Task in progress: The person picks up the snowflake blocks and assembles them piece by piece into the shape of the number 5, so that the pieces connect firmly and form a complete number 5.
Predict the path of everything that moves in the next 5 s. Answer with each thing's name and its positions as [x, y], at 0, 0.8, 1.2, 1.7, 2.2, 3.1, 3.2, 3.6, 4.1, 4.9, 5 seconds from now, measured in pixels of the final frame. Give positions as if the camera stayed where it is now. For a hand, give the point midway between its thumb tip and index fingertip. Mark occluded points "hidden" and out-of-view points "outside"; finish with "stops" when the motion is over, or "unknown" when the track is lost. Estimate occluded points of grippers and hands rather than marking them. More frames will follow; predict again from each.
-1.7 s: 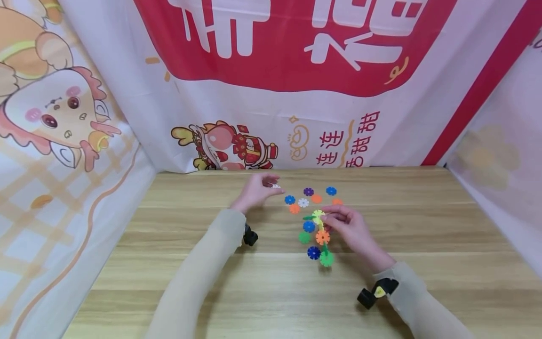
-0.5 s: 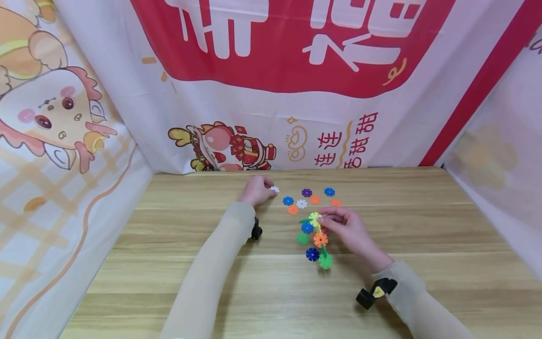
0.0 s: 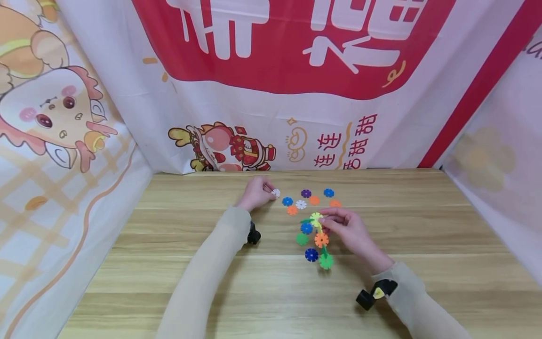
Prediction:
white snowflake block: [276, 193] [288, 219] [291, 224] [292, 225] [293, 226] [294, 223] [294, 223] [296, 223] [300, 221] stops
left hand: [272, 193] [282, 217] [285, 221] [285, 222] [287, 223] [288, 217] [288, 217] [290, 218] [284, 197] stops
right hand: [315, 216] [315, 216] [312, 217] [311, 218] [310, 221] [310, 216] [309, 216] [306, 221] [310, 221] stops

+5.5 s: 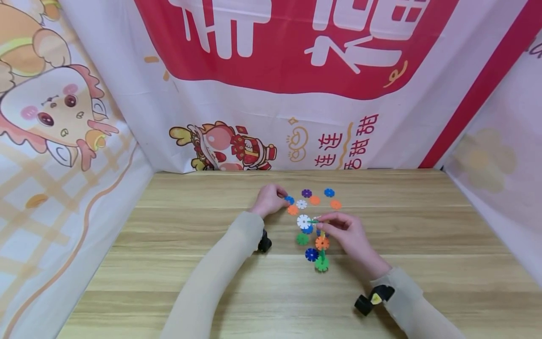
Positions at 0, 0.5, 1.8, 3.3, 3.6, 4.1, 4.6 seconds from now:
blue snowflake block: [290, 201] [287, 196] [291, 220] [293, 226] [293, 226] [294, 232] [295, 231]
left hand: [285, 199] [283, 196] [285, 222] [288, 228] [288, 228] [288, 233] [290, 233]
right hand: [314, 221] [314, 221] [315, 221] [303, 226] [301, 227] [301, 231] [301, 233]

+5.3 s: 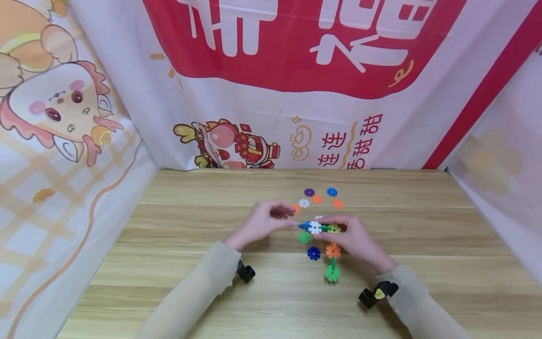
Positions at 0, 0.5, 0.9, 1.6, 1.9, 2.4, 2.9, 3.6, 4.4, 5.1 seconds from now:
orange snowflake block: [296, 208] [296, 208] [296, 209] [295, 207] [296, 213] [294, 218] [295, 222] [295, 223] stops
left hand: [292, 217] [292, 205] [293, 207] [292, 207] [293, 208] [290, 212] [290, 216] [291, 217] stops

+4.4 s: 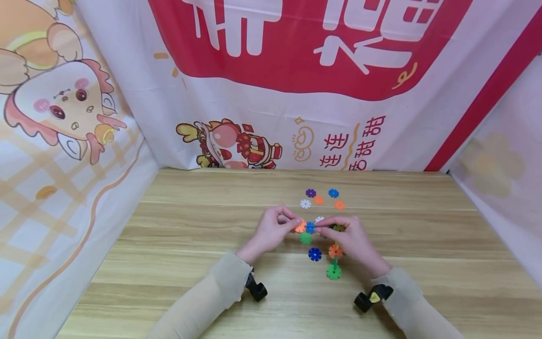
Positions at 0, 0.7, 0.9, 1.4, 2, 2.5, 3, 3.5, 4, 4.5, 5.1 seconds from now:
multicolored snowflake block assembly: [336, 251] [334, 252] [335, 252] [340, 244] [337, 239] [333, 230] [318, 212] [312, 206] stops
white snowflake block: hidden hidden hidden [316, 225] [311, 226] [306, 224] [292, 212] stops
blue snowflake block: [310, 227] [309, 227] [310, 227] [309, 228] [305, 232] [300, 231] [286, 219] stops
orange snowflake block: [301, 226] [301, 226] [301, 229] [300, 237] [297, 239] [294, 238] [281, 227] stops
blue snowflake block: hidden hidden hidden hidden [326, 234] [326, 234] [326, 234] [326, 232] [324, 237] [304, 225] [295, 228]
left hand: [294, 220] [295, 219] [297, 220] [299, 229] [300, 242] [297, 242] [285, 230] stops
right hand: [312, 226] [310, 225] [310, 226] [310, 223] [306, 223] [305, 212] [330, 205] [324, 233] [320, 236] [301, 226] [295, 229]

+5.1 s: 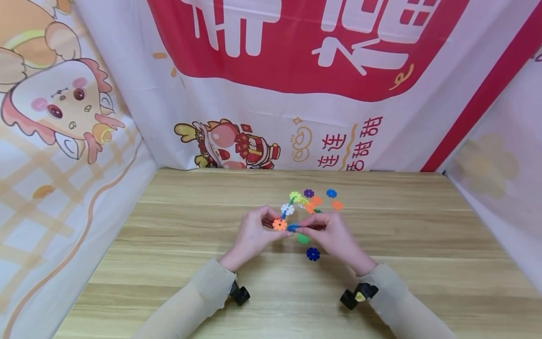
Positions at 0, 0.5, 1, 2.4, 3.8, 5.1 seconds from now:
multicolored snowflake block assembly: [310, 207] [309, 208] [312, 208] [311, 207] [303, 197] [291, 192]
white snowflake block: [288, 209] [288, 210] [290, 210] [290, 212] [285, 211] [276, 207]
dark blue snowflake block: [313, 254] [313, 254] [313, 254] [313, 254] [313, 254] [308, 227]
right hand: [294, 229] [292, 230] [292, 229] [296, 230] [294, 228] [305, 226]

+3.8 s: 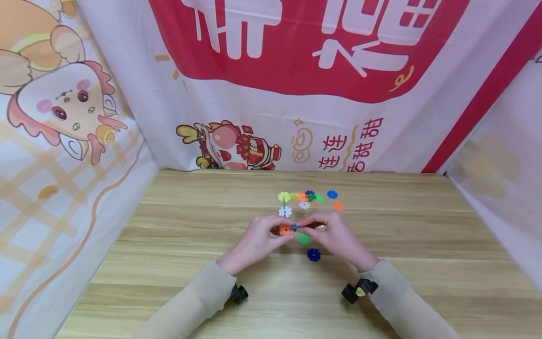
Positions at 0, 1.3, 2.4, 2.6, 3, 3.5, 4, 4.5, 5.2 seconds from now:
multicolored snowflake block assembly: [303, 198] [292, 193] [298, 194] [299, 195] [299, 193] [304, 187] [296, 192] [299, 189] [287, 187]
white snowflake block: [285, 212] [277, 207] [282, 210] [282, 210] [281, 210] [284, 203] [282, 207] [281, 207] [273, 205]
orange snowflake block: [285, 230] [278, 226] [281, 227] [281, 227] [281, 228] [283, 225] [280, 226] [281, 226] [275, 225]
dark blue snowflake block: [314, 255] [308, 228] [304, 226] [303, 227] [301, 227] [302, 222] [302, 223] [301, 222] [295, 220]
right hand: [295, 228] [305, 227] [303, 222] [302, 224] [300, 224] [302, 220] [301, 219] [300, 218] [297, 241]

